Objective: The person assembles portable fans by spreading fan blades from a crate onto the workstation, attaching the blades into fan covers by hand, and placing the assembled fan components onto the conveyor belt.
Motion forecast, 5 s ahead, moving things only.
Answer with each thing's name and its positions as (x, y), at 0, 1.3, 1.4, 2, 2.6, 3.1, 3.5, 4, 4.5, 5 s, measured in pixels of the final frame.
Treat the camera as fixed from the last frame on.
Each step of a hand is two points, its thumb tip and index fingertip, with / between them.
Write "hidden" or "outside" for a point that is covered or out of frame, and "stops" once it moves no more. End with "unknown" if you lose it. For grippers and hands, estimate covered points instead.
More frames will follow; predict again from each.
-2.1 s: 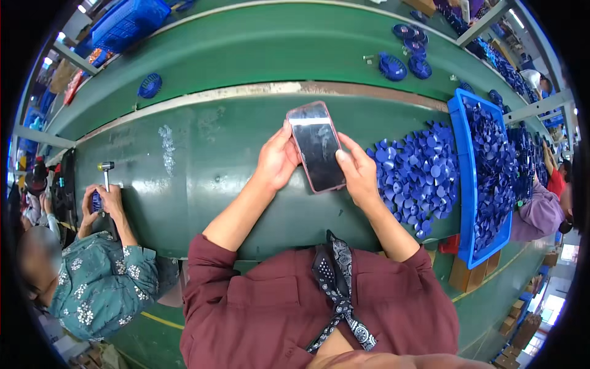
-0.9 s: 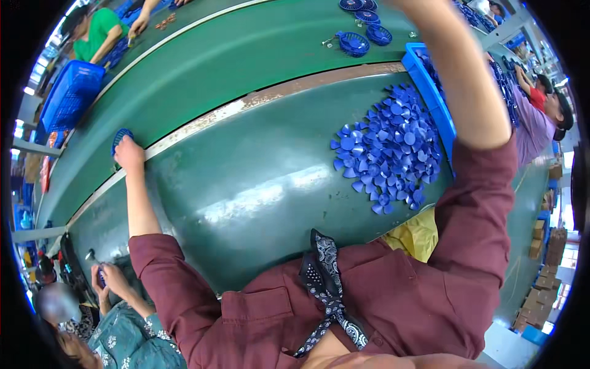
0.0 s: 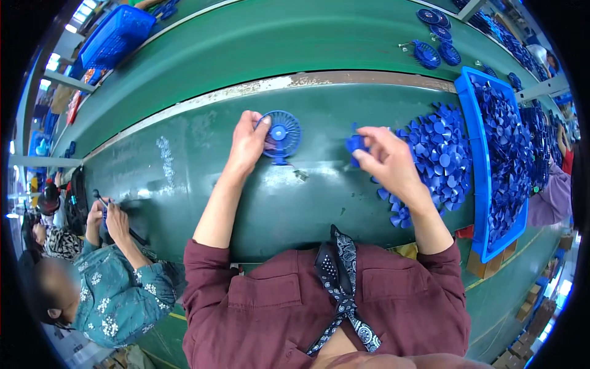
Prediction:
blue round fan cover: (279, 134) (312, 57) (309, 46) stops
blue plastic fan blade: (357, 146) (311, 58) (309, 46) stops
blue round fan cover: (70, 149) (70, 149) (70, 149) (70, 149) (70, 149) (70, 149) (70, 149) (70, 149) (144, 87) (262, 108)
left hand: (266, 119)/(265, 124) (275, 135)/(251, 83) (276, 140)/(247, 86) (209, 197)/(103, 339) (156, 188)/(142, 158) (159, 184)/(162, 206) (147, 196)/(125, 183) (174, 188)/(161, 168) (150, 92)/(149, 90) (257, 136)/(261, 124)
right hand: (356, 159)/(359, 137) (328, 75)/(328, 80) (323, 83)/(323, 86) (285, 172)/(283, 158) (288, 170)/(285, 158) (292, 168)/(288, 157) (294, 169)/(292, 159) (293, 172)/(290, 163) (284, 181)/(280, 173) (291, 183)/(285, 173)

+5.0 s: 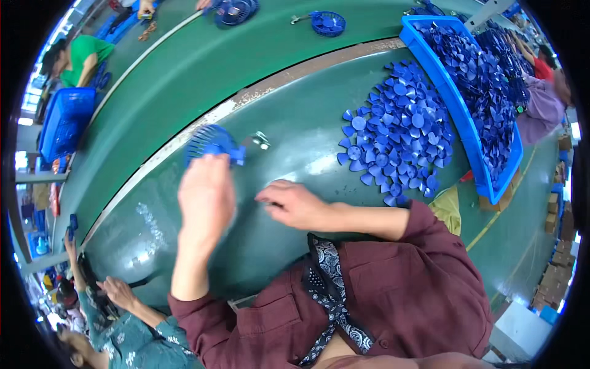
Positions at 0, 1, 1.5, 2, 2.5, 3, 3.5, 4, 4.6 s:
blue round fan cover: (210, 148) (231, 164) (219, 179) (199, 173) (230, 184) (285, 47) stops
blue plastic fan blade: hidden (284, 147) (212, 179) (198, 176) (229, 182) (285, 47) stops
left hand: (220, 173)/(219, 160) (229, 148)/(251, 148) (255, 165)/(252, 153) (246, 156)/(239, 144) (263, 168)/(257, 155) (280, 175)/(274, 156) (353, 192)/(360, 167) (272, 175)/(268, 162) (263, 174)/(261, 165)
right hand: (272, 203)/(263, 196) (312, 144)/(306, 123) (266, 174)/(256, 156) (259, 166)/(246, 147) (270, 171)/(266, 154) (338, 146)/(340, 114) (382, 190)/(392, 165) (385, 174)/(391, 156) (316, 136)/(309, 127)

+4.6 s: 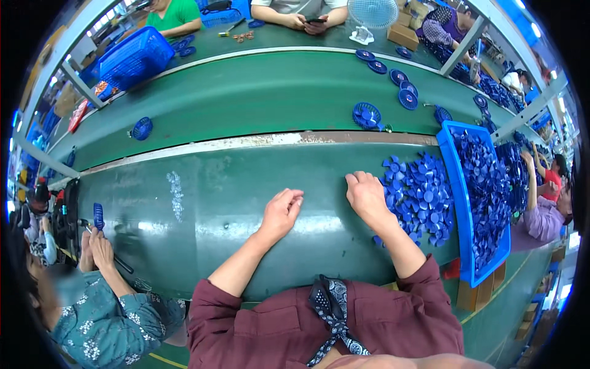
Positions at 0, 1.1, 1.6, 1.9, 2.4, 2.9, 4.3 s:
blue round fan cover: (142, 128) (142, 128) (200, 114) (267, 194) (281, 193) (310, 180) hidden
blue plastic fan blade: hidden (313, 200) (318, 200) (337, 190) (332, 206) (307, 189) hidden
left hand: (299, 201)/(300, 195) (201, 129)/(190, 117) (203, 126)/(205, 123) (260, 192)/(267, 187) (273, 177)/(270, 177) (294, 177)/(305, 181) (197, 75)/(175, 67)
right hand: (352, 190)/(349, 181) (312, 204)/(312, 189) (316, 204)/(316, 189) (334, 190)/(339, 176) (339, 215)/(338, 200) (311, 203)/(312, 184) (257, 75)/(249, 49)

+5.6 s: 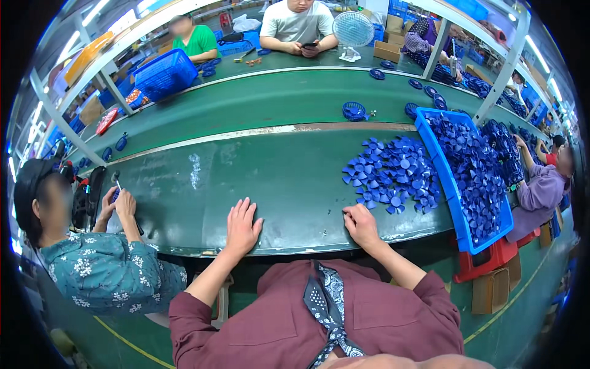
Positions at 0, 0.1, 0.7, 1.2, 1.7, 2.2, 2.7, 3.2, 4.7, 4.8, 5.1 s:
white clip-on desk fan: (352, 32) (352, 32) (352, 32) (352, 32) (356, 41) (359, 48) (346, 51) (341, 44) (336, 38) (335, 37) (332, 35)
left hand: (260, 222)/(253, 206) (259, 222)/(252, 205) (331, 134)/(327, 129) (339, 155)/(340, 147) (331, 184)/(344, 189) (327, 173)/(337, 178) (330, 167)/(334, 171) (336, 164)/(333, 161) (330, 156)/(333, 153) (334, 157)/(334, 150) (336, 154)/(336, 145)
right hand: (347, 218)/(347, 212) (347, 217)/(346, 212) (345, 99)/(343, 100) (360, 69)/(363, 63) (354, 56)/(356, 53) (355, 52)/(357, 54) (346, 58)/(350, 54) (343, 64)/(352, 58) (344, 63)/(350, 58) (344, 64)/(350, 58) (356, 64)/(365, 57)

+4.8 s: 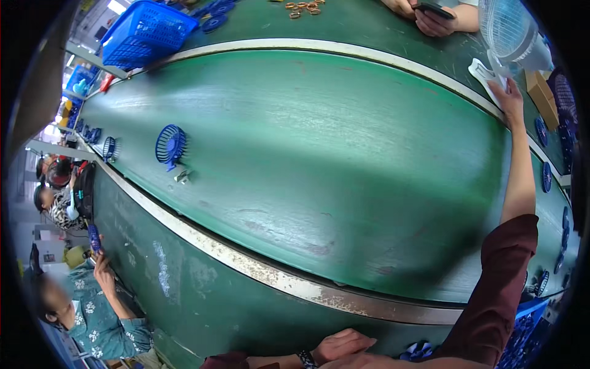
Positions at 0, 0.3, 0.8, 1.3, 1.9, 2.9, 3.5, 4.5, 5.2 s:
blue round fan cover: (171, 145) (171, 145) (171, 145) (194, 185) (250, 360) (250, 360) (250, 360) outside outside
left hand: (361, 346)/(371, 335) (368, 344)/(377, 338) (259, 236)/(237, 210) (209, 204)/(213, 199) (227, 336)/(223, 324) (267, 357)/(268, 353) outside (274, 337)/(275, 326) (288, 362)/(293, 347)
right hand: (489, 81)/(498, 72) (509, 98)/(522, 92) (502, 316)/(518, 293) outside outside outside outside outside outside

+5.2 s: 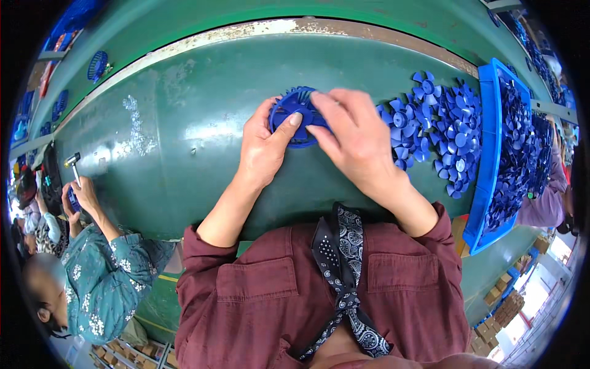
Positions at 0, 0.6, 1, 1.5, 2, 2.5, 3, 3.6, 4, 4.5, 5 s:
blue round fan cover: (297, 117) (421, 61) (489, 17) stops
blue plastic fan blade: (299, 116) (449, 71) (489, 17) stops
blue round fan cover: (97, 65) (97, 65) (97, 65) (97, 65) (97, 65) (97, 65) (97, 65) (97, 65) (127, 27) (298, 119) (318, 145)
blue plastic fan blade: hidden hidden hidden (365, 121) (315, 120) (318, 131) (318, 124) (318, 127) (304, 135) (330, 128) (318, 129)
left hand: (297, 116)/(294, 103) (288, 111)/(283, 90) (301, 117)/(301, 106) (329, 131)/(330, 113) (311, 115)/(312, 106) (302, 128)/(295, 109) (305, 108)/(305, 96) (130, 34)/(122, 38) (134, 35)/(136, 38) (272, 80)/(289, 86) (317, 125)/(315, 112)
right hand: (317, 132)/(321, 97) (360, 65)/(365, 61) (411, 81)/(414, 71) (384, 97)/(376, 87) (329, 132)/(329, 101) (314, 143)/(321, 120) (314, 138)/(319, 115) (317, 141)/(323, 118) (306, 149)/(312, 126) (334, 144)/(343, 114) (333, 147)/(340, 114)

